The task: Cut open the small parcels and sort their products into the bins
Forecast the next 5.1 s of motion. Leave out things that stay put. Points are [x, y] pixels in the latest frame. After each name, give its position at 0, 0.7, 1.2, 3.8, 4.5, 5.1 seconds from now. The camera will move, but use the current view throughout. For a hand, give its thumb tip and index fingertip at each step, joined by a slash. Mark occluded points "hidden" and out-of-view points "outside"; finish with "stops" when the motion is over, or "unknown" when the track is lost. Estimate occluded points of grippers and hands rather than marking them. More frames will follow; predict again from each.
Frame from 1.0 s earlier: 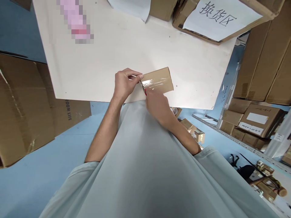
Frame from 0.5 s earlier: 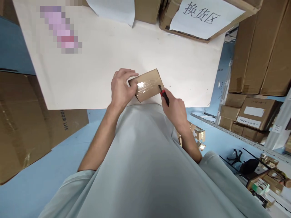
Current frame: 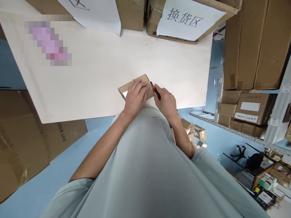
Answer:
red and black utility knife: [156, 91] [156, 91] [157, 94] [167, 100] stops
small clear-taped cardboard box: [135, 89] [136, 89] [137, 90] [133, 97] stops
left hand: [148, 91]/[151, 89] [149, 91]/[151, 90] [148, 91]/[150, 90] [119, 95]/[118, 103] [121, 94]/[118, 99] [122, 97]/[120, 94]
right hand: [156, 93]/[154, 85] [156, 92]/[154, 84] [158, 101]/[156, 93] [149, 96]/[152, 102] [149, 93]/[153, 92] [148, 97]/[146, 91]

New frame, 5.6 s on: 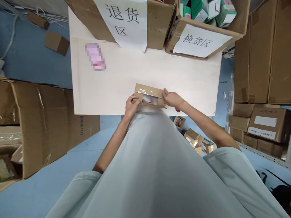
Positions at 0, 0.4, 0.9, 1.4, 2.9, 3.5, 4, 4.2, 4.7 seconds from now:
white foam wrapping sheet: [150, 99] [150, 99] [150, 99] [150, 99] [153, 96] [155, 94] stops
left hand: [139, 102]/[138, 98] [142, 105]/[134, 95] [143, 106]/[148, 98] [132, 101]/[134, 95] [143, 95]/[146, 94] [148, 91]/[148, 91] [141, 103]/[142, 100] [147, 103]/[146, 99] [147, 98]/[149, 100]
right hand: [164, 100]/[162, 92] [162, 85]/[167, 90] [162, 90]/[162, 89] [162, 109]/[164, 99] [161, 111]/[164, 97] [157, 106]/[153, 99] [157, 101]/[155, 90] [157, 101]/[155, 91] [161, 101]/[157, 94]

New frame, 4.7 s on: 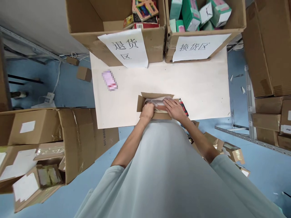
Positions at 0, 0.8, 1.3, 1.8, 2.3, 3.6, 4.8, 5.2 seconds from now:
small peach book with colorful cover: [161, 107] [153, 99] [150, 78] [150, 77] [147, 82] [144, 89] [152, 101] [147, 83]
white foam wrapping sheet: [158, 101] [156, 105] [154, 107] stops
left hand: [153, 107]/[156, 109] [135, 88]/[136, 90] [137, 94]/[139, 93] [137, 87]/[126, 70] [126, 86]/[130, 88] [132, 95]/[130, 88] [143, 108]/[142, 99] [135, 91]/[133, 80]
right hand: [167, 108]/[162, 102] [168, 94]/[172, 82] [157, 83]/[156, 78] [159, 83]/[159, 80] [163, 82]/[157, 76] [153, 90]/[156, 90] [158, 106]/[156, 105] [149, 89]/[147, 89]

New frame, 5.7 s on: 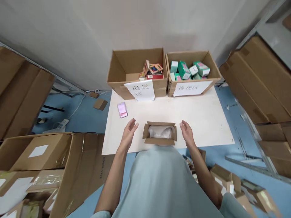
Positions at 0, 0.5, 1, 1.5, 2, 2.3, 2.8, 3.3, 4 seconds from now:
small clear-taped cardboard box: [160, 133] [158, 133] [178, 159] [207, 186] [236, 191] [184, 155] [184, 155] [184, 155] hidden
white foam wrapping sheet: [161, 131] [160, 132] [184, 163] [217, 195] [248, 195] hidden hidden hidden hidden
left hand: [138, 122]/[135, 118] [150, 131]/[149, 129] [173, 159]/[172, 150] [213, 191]/[212, 176] [237, 187]/[233, 177] [212, 171]/[206, 163] [177, 149]/[174, 145] [161, 140]/[162, 137] [172, 125]/[170, 122]
right hand: [180, 123]/[180, 120] [171, 139]/[171, 135] [193, 193]/[192, 179] outside/[220, 213] outside [218, 178]/[214, 175] [192, 149]/[190, 147] [181, 143]/[180, 141] [196, 114]/[190, 113]

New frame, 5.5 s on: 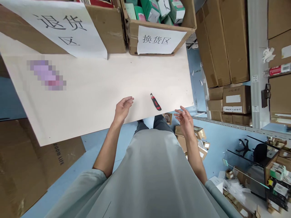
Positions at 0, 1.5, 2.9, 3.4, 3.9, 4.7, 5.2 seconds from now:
oblong parcel with yellow tape and long label: hidden outside outside outside outside [68, 128] [68, 128]
left hand: [133, 101]/[133, 97] [104, 127]/[105, 129] outside unknown
right hand: [183, 110]/[180, 107] [129, 101]/[130, 102] outside unknown

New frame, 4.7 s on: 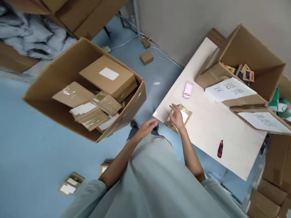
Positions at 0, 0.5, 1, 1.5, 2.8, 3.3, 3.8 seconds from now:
parcel with overlapping white labels: [89, 116] [85, 115] [88, 116] [61, 111] [200, 130] stops
left hand: [159, 124]/[158, 121] [81, 124]/[77, 124] [83, 125]/[84, 124] [64, 130]/[63, 129] [166, 123]/[169, 121] [105, 111]/[97, 103] [94, 114]/[98, 111]
right hand: [167, 111]/[167, 106] [102, 119]/[102, 113] [98, 120]/[101, 115] [71, 120]/[80, 109] [184, 123]/[181, 119] [115, 105]/[117, 103] [102, 106]/[107, 107]

